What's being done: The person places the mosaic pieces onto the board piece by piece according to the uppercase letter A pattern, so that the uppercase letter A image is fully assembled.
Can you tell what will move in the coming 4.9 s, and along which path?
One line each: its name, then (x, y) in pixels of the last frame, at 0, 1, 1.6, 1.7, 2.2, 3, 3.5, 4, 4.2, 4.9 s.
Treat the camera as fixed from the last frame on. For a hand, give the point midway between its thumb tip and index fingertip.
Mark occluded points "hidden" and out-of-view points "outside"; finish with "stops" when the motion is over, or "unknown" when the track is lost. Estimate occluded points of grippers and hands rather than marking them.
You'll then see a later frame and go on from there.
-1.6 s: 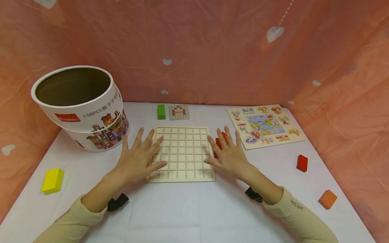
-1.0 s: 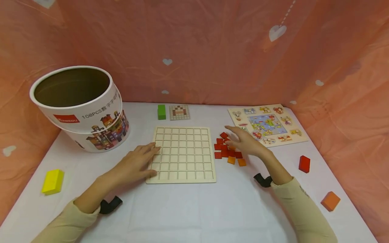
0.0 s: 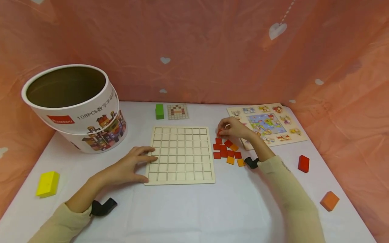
red square mosaic tile: (219, 136) (181, 130) stops
red square mosaic tile: (228, 143) (228, 143) (228, 143) (228, 142) (228, 143) (175, 136) stops
right hand: (216, 132) (177, 128) (221, 138) (223, 140) (223, 142) (172, 133) (171, 133) (209, 132) (217, 137) (215, 139)

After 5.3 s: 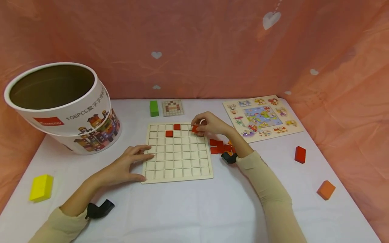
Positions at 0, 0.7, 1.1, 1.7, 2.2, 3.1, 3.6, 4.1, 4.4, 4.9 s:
red square mosaic tile: (195, 129) (185, 133) stops
red square mosaic tile: (213, 142) (213, 142) (213, 142) (213, 142) (212, 142) (176, 134) (161, 140) stops
right hand: (192, 128) (181, 132) (192, 129) (209, 141) (208, 142) (172, 133) (159, 139) (157, 137) (159, 135) (158, 155)

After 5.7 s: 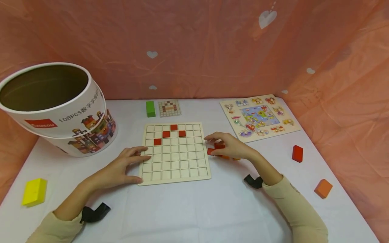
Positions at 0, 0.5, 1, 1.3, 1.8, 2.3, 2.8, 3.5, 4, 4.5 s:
red square mosaic tile: (210, 151) (211, 151) (212, 155) (198, 148) (163, 151) (159, 151) stops
right hand: (203, 147) (205, 152) (207, 157) (192, 150) (161, 149) (159, 159) (157, 163) (221, 146) (230, 150) (230, 150)

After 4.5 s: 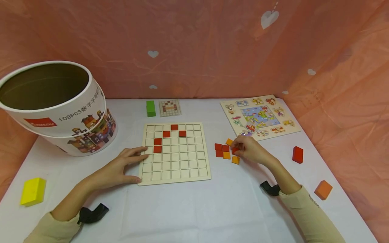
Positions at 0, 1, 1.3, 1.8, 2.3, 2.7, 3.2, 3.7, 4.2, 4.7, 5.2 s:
red square mosaic tile: (235, 150) (163, 158) (159, 157) stops
red square mosaic tile: (218, 146) (218, 146) (218, 146) (218, 146) (218, 146) (218, 146) (218, 147) (212, 145) (192, 139) stops
right hand: (230, 151) (161, 157) (160, 156) (160, 170) (187, 155) (213, 145) (214, 148) (207, 144) (189, 137) (198, 140) (213, 157)

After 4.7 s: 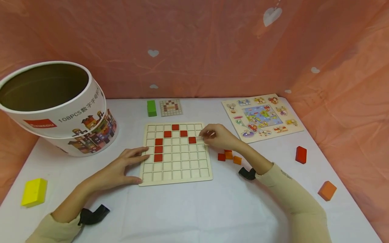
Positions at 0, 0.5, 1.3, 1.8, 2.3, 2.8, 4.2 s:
red square mosaic tile: (221, 157) (221, 158) (208, 148) (193, 147) stops
red square mosaic tile: (228, 151) hidden hidden hidden hidden (232, 150) (194, 155)
right hand: (199, 140) (215, 157) (205, 149) (191, 146) (194, 144) (227, 148) (192, 154)

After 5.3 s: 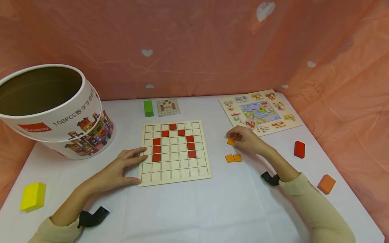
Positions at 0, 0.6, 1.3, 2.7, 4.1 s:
orange square mosaic tile: (231, 142) (226, 145) (189, 137) (165, 148) (165, 148)
orange square mosaic tile: (229, 159) (229, 159) (229, 159) hidden (214, 153)
right hand: (228, 141) (223, 145) (187, 137) (167, 144) (208, 156)

